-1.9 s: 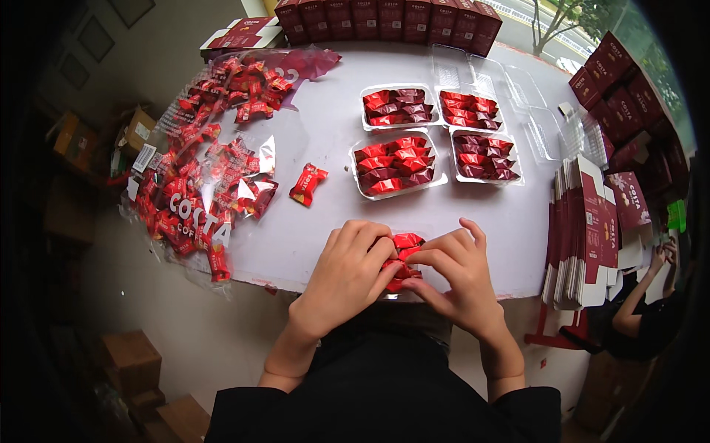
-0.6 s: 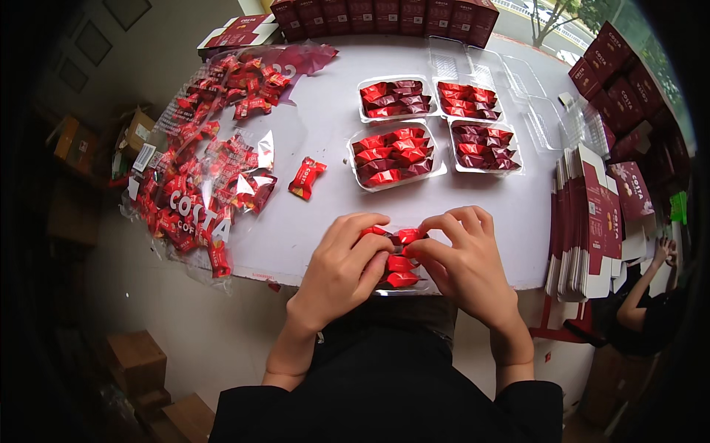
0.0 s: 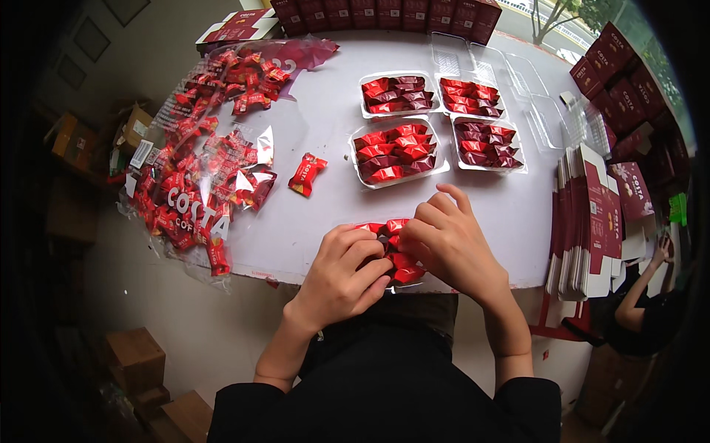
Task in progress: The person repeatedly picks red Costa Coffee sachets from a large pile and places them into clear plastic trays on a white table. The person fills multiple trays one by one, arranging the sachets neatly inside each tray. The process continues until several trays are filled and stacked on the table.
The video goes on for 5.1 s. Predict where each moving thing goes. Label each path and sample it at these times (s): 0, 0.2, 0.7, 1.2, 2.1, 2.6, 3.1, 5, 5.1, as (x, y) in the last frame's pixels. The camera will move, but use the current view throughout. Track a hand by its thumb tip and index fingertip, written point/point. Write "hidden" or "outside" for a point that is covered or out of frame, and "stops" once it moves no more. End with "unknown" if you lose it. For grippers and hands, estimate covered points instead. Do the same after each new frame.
clear plastic tray of red sachets: (385, 255) (384, 255) (412, 244) (412, 200) (408, 148) stops
clear plastic tray: (450, 54) (450, 54) (450, 54) (450, 54) (392, 149) (363, 248) (360, 250) (358, 262) (364, 261)
large clear Costa bag of sachets: (204, 156) (204, 156) (204, 156) (204, 156) (204, 156) (204, 156) (201, 171) (205, 158) (205, 158)
left hand: (384, 276)/(386, 265) (384, 274)/(394, 257) (411, 287)/(424, 245) (413, 243)/(439, 210) (340, 226)/(292, 163) (368, 276)/(349, 264) (122, 218)/(125, 215) (362, 292)/(346, 228) (364, 291)/(350, 230)
right hand: (405, 243)/(414, 239) (409, 245)/(416, 241) (491, 273)/(495, 267) (494, 135)/(493, 117) (423, 148)/(409, 128) (339, 172)/(323, 171) (271, 176)/(238, 152) (272, 139)/(287, 120) (269, 140)/(274, 125)

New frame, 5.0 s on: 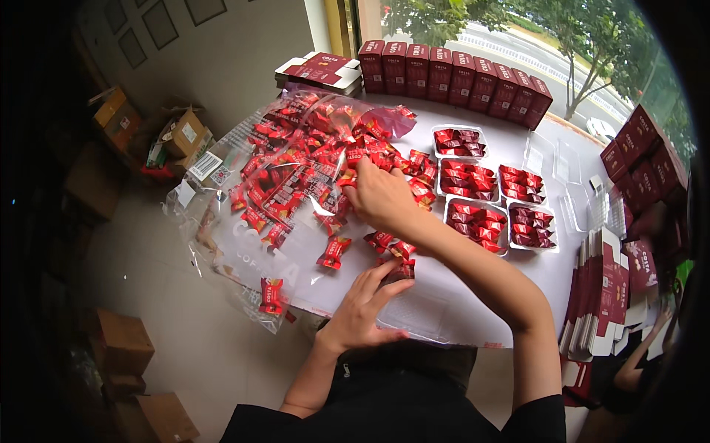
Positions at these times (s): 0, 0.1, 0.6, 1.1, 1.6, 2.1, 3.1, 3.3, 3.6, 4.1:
clear plastic tray: (413, 312) (417, 312) (415, 315) (414, 315) (414, 314) (421, 306) (420, 312) (420, 312) (419, 310) (429, 309)
handful of red Costa sachets: (355, 175) (350, 181) (365, 203) (372, 215) (395, 241) (431, 235) (418, 307) (418, 307) (413, 305) (418, 308)
left hand: (413, 337)/(408, 282) (413, 337)/(410, 284) (417, 336)/(415, 286) (415, 336)/(412, 285) (413, 333)/(398, 291) (404, 331)/(373, 263) (413, 295)/(410, 284) (419, 294)/(415, 284) (412, 290)/(411, 282) (415, 296)/(421, 284)
right hand: (349, 190)/(364, 175) (342, 189)/(349, 176) (373, 215)/(370, 200) (383, 226)/(378, 208) (402, 252)/(396, 231) (417, 265)/(412, 219) (441, 314)/(441, 288) (444, 309)/(444, 297) (434, 313)/(440, 303) (436, 309)/(439, 305)

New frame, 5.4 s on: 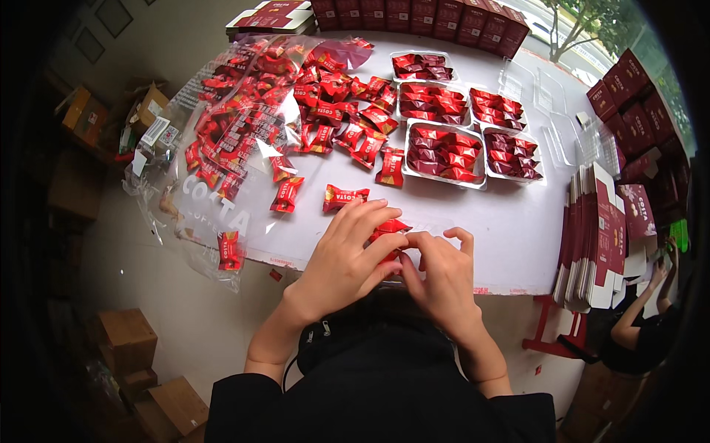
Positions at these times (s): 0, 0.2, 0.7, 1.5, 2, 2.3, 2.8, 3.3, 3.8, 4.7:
clear plastic tray: (394, 254) (394, 255) (402, 280) (401, 283) (400, 280) (399, 281) (408, 276) (398, 273) (393, 265) (403, 275)
handful of red Costa sachets: (386, 244) (383, 249) (392, 271) (392, 274) (395, 272) (394, 272) (395, 271) (387, 268) (381, 262) hidden
handful of red Costa sachets: hidden hidden (337, 196) (293, 201) (376, 146) (376, 146) (367, 150) (382, 182) (413, 265) (412, 272)
left hand: (396, 267)/(399, 239) (398, 296)/(404, 235) (399, 301)/(416, 261) (407, 304)/(419, 262) (407, 304)/(420, 260) (406, 306)/(419, 261) (406, 305)/(419, 259) (397, 302)/(402, 255) (418, 303)/(404, 248) (398, 258)/(404, 239)
right hand: (404, 256)/(406, 243) (411, 254)/(413, 238) (354, 204)/(343, 188) (304, 200)/(296, 189) (394, 148)/(377, 140) (388, 155)/(381, 140) (373, 175)/(382, 151) (386, 199)/(387, 163) (417, 286)/(386, 200) (411, 270)/(422, 253)

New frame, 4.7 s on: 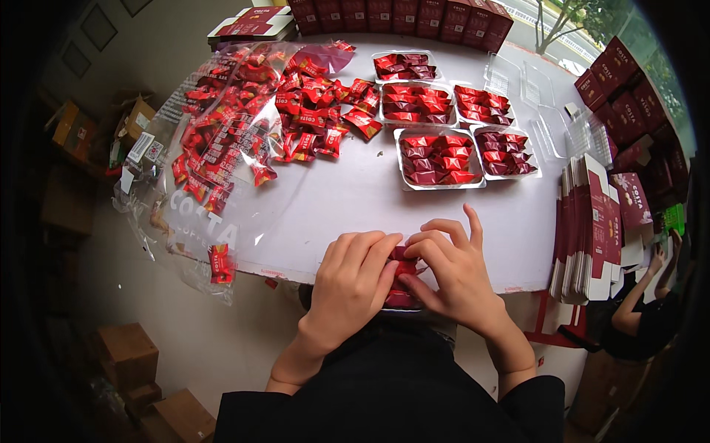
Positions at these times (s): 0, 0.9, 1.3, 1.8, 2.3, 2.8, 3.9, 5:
clear plastic tray: (394, 280) (385, 274) (406, 212) (422, 179) (430, 177) stops
clear plastic tray: (500, 74) (500, 74) (500, 74) (500, 74) (437, 110) (381, 259) (392, 260) (389, 259)
handful of red Costa sachets: hidden (364, 266) (387, 206) (403, 175) (413, 175) stops
handful of red Costa sachets: (404, 277) (402, 267) (422, 212) (440, 183) (448, 181) stops
handful of red Costa sachets: hidden hidden hidden hidden hidden hidden (325, 133) (337, 115)
left hand: (389, 264)/(394, 244) (389, 307)/(389, 291) (400, 253)/(407, 229) (415, 226)/(425, 197) (378, 262)/(314, 169) (368, 299)/(356, 256) (384, 308)/(363, 272) (384, 306)/(376, 260)
right hand: (403, 275)/(412, 257) (399, 300)/(412, 290) (412, 253)/(427, 231) (467, 77)/(478, 91) (457, 115)/(469, 107) (402, 282)/(397, 253) (338, 142)/(325, 133) (339, 137)/(345, 117)

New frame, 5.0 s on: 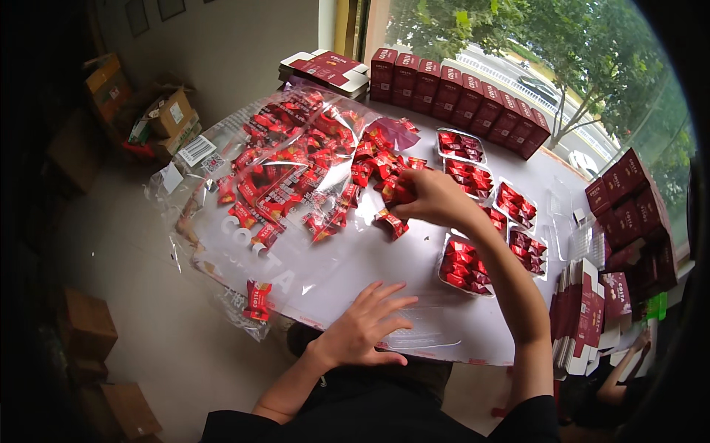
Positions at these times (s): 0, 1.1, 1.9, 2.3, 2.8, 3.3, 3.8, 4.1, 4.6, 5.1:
handful of red Costa sachets: (399, 193) (403, 325) (403, 313) (399, 324) stops
handful of red Costa sachets: hidden hidden hidden hidden hidden (402, 195) (420, 184) (398, 189) (406, 157) (417, 143)
left hand: (408, 364)/(406, 325) (415, 337)/(409, 308) (398, 315)/(406, 279) (393, 311)/(416, 283) (411, 353)/(414, 313) (406, 361)/(405, 333) (407, 361)/(409, 334) unknown
right hand: (397, 213)/(404, 196) (405, 334)/(394, 261) (418, 321)/(419, 301) (415, 327)/(410, 310) (416, 331)/(419, 315) (407, 207)/(405, 202) (407, 191)/(420, 189) (392, 194)/(405, 184) (408, 162)/(412, 147) (407, 156)/(420, 137)

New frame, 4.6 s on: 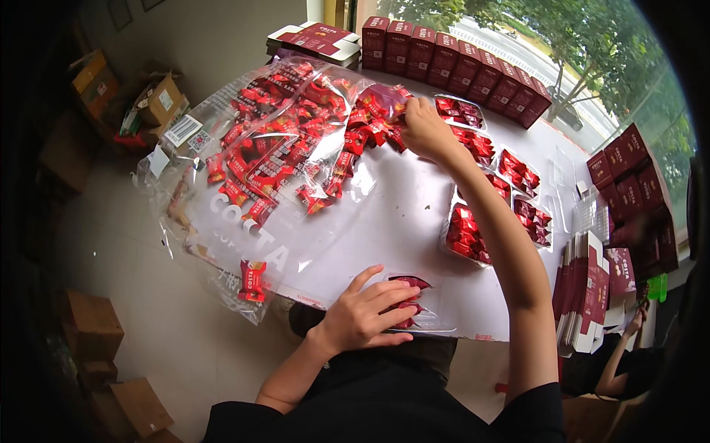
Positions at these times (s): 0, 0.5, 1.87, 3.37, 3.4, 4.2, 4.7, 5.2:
handful of red Costa sachets: (404, 301) (405, 301) (399, 298) hidden hidden hidden hidden (411, 318)
handful of red Costa sachets: (402, 125) (412, 110) (446, 304) (436, 297) (436, 297) (436, 295) (429, 304) (430, 310)
left hand: (412, 337)/(413, 310) (413, 337)/(414, 310) (407, 334)/(403, 308) (421, 298)/(425, 287) (421, 300)/(425, 286) (424, 305)/(424, 286) (428, 304)/(432, 283) (427, 294)/(430, 282)
right hand: (404, 129)/(408, 115) (403, 123)/(415, 104) (448, 320)/(425, 262) (434, 304)/(443, 275) (434, 303)/(443, 275) (446, 317)/(455, 320) (435, 321)/(444, 318) (440, 309)/(444, 295)

